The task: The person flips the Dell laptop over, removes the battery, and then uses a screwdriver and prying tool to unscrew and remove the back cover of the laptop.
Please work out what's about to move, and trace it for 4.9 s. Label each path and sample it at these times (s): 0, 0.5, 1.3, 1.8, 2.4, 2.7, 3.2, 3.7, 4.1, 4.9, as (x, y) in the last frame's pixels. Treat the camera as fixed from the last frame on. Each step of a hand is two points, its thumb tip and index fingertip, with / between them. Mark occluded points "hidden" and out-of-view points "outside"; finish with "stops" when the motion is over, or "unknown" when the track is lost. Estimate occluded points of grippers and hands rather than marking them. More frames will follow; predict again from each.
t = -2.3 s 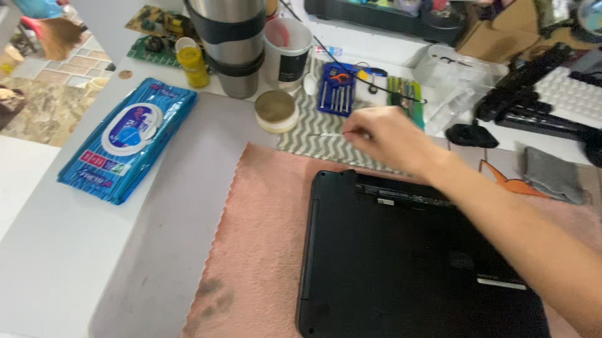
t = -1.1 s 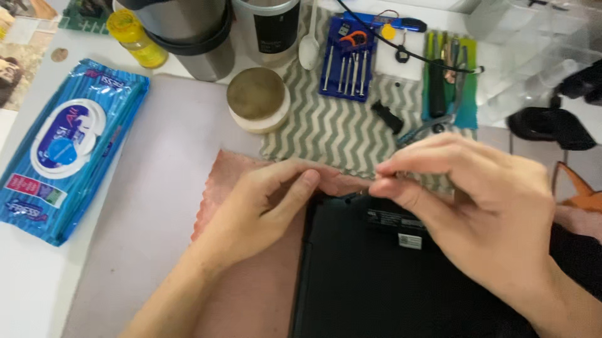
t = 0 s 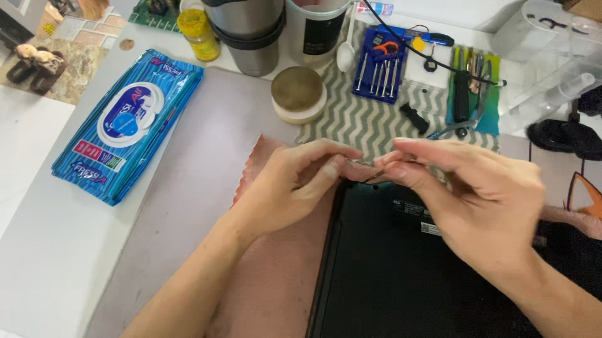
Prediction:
thin silver precision screwdriver: (384, 173) (387, 167) (382, 151) (377, 159) (383, 156) hidden hidden hidden hidden (390, 161)
left hand: (339, 166)/(362, 163) (356, 189)/(369, 182) (361, 173)/(370, 171) (373, 181)/(379, 166) (370, 180)/(376, 171) (358, 173)/(360, 165) (365, 182)/(363, 174) (375, 181)/(365, 180) (368, 182)/(368, 179) (360, 222)/(361, 166)
right hand: (391, 169)/(397, 147) (364, 179)/(382, 159) (373, 174)/(389, 182) (370, 183)/(384, 189) (373, 176)/(385, 176) (365, 180)/(372, 169) (371, 186)/(384, 192) (367, 177)/(384, 182) (369, 172)/(373, 168) (399, 166)/(391, 117)

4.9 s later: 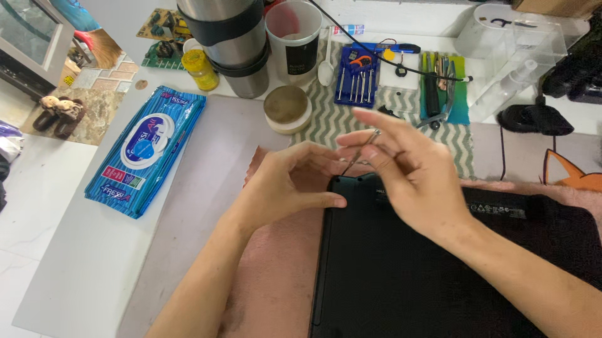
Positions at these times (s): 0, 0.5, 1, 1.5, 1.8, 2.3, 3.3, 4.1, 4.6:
thin silver precision screwdriver: (360, 153) (437, 118) (438, 122) (369, 147) (350, 149) (351, 158) (355, 150) (358, 146) (363, 152)
small round magnet with black screws: hidden hidden hidden hidden (333, 158) (329, 174) (336, 177) (338, 168) (341, 167)
left hand: (344, 209)/(341, 163) (346, 210)/(342, 173) (347, 199)/(343, 175) (355, 190)/(356, 157) (342, 176)/(338, 153) (328, 184)/(341, 174) (332, 185)/(344, 169) (328, 176)/(344, 166) (333, 188)/(340, 165)
right hand: (369, 157)/(355, 117) (436, 131)/(435, 117) (434, 130)/(436, 128) (360, 163)/(359, 142) (347, 159)/(340, 156) (341, 167)/(337, 160) (343, 163)/(340, 147) (345, 161)/(349, 145) (360, 152)/(363, 139)

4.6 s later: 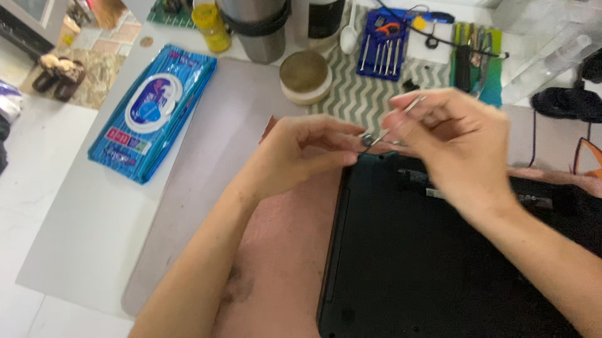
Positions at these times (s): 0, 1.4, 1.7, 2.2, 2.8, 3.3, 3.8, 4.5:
thin silver precision screwdriver: (393, 125) hidden hidden hidden hidden hidden hidden (400, 329)
small round magnet with black screws: (367, 140) hidden hidden hidden hidden hidden hidden (318, 333)
left hand: (357, 163)/(365, 138) (285, 302)/(281, 328) outside outside outside outside outside outside/(324, 334)
right hand: (389, 124)/(394, 111) outside outside outside outside/(360, 336) (347, 335)/(365, 326) (366, 319)/outside outside/(405, 334)

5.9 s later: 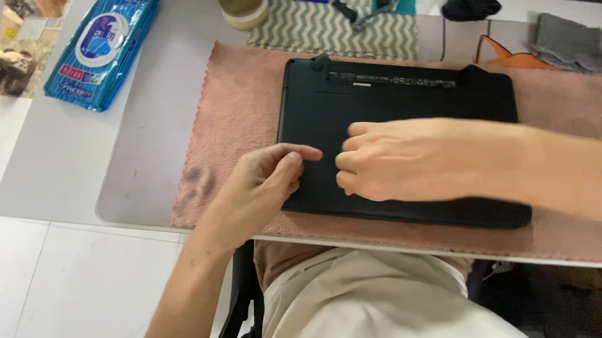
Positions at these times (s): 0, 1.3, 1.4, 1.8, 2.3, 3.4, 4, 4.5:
left hand: (297, 159)/(324, 167) (344, 192)/(347, 195) (344, 192)/(351, 189) (347, 194)/(354, 188) (348, 189)/(353, 186) (346, 188)/(340, 203) (345, 187)/(341, 201) (345, 190)/(354, 187)
right hand: (364, 179)/(382, 189) (383, 171)/(375, 191) (365, 189)/(369, 183) (401, 162)/(393, 176) (395, 176)/(388, 187) (389, 165)/(398, 195) (385, 169)/(363, 191) (389, 179)/(380, 188)

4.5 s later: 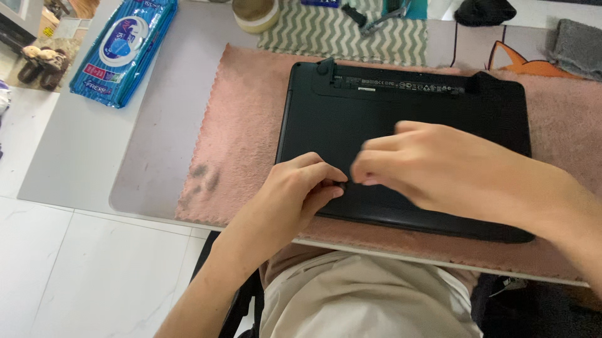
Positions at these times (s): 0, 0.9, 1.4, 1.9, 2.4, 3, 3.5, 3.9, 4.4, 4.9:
thin silver precision screwdriver: hidden outside (596, 234) (589, 229) (573, 226) (558, 223) (559, 225) (564, 225) (573, 224) hidden
small round magnet with black screws: (341, 185) hidden hidden (500, 144) (473, 132) (356, 113) (377, 129) (401, 142) (472, 184) (546, 228)
left hand: (338, 191)/(348, 189) (498, 192)/(503, 189) (523, 222)/(521, 217) (502, 130)/(512, 162) (472, 116)/(483, 148) (348, 117)/(364, 106) (374, 118)/(401, 125) (401, 130)/(429, 135) (513, 213)/(513, 203) (540, 235)/(551, 227)
right hand: (383, 182)/(374, 190) outside (584, 242)/(588, 230) (567, 236)/(601, 223) (567, 230)/(591, 217) (541, 230)/(555, 207) (535, 225)/(559, 214) (541, 230)/(547, 228) (588, 236)/(560, 207) outside/(599, 215)

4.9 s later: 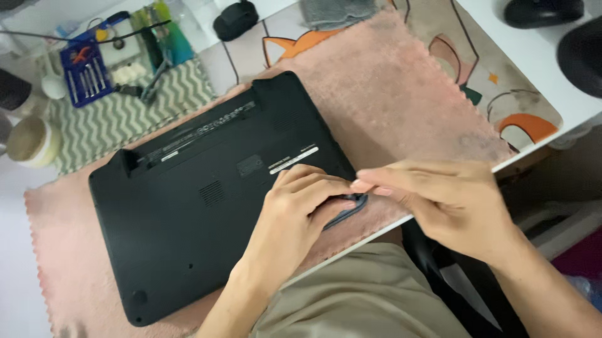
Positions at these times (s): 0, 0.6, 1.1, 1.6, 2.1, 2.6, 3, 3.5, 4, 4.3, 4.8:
thin silver precision screwdriver: hidden hidden hidden (369, 179) (371, 174) (368, 181) (372, 177) (377, 172) (383, 166) (361, 164) (382, 155)
small round magnet with black screws: (354, 197) hidden hidden (357, 198) (355, 197) (355, 197) (352, 193) (347, 188) (342, 182) (310, 167) (289, 156)
left hand: (352, 206)/(357, 194) (352, 202)/(360, 197) (352, 200)/(359, 196) (353, 204)/(358, 198) (351, 205)/(357, 198) (350, 204)/(358, 196) (349, 202)/(355, 197) (351, 203)/(358, 197) (340, 191)/(348, 183) (316, 178)/(316, 166) (294, 167)/(306, 152)
right hand: (386, 189)/(362, 176) (363, 202)/(346, 173) (360, 198)/(345, 176) (366, 192)/(353, 164) (374, 185)/(356, 151) (376, 182)/(354, 161) (373, 197)/(344, 178) (363, 195)/(349, 172) (392, 167)/(392, 133) (395, 167)/(397, 159) (395, 147)/(399, 133)

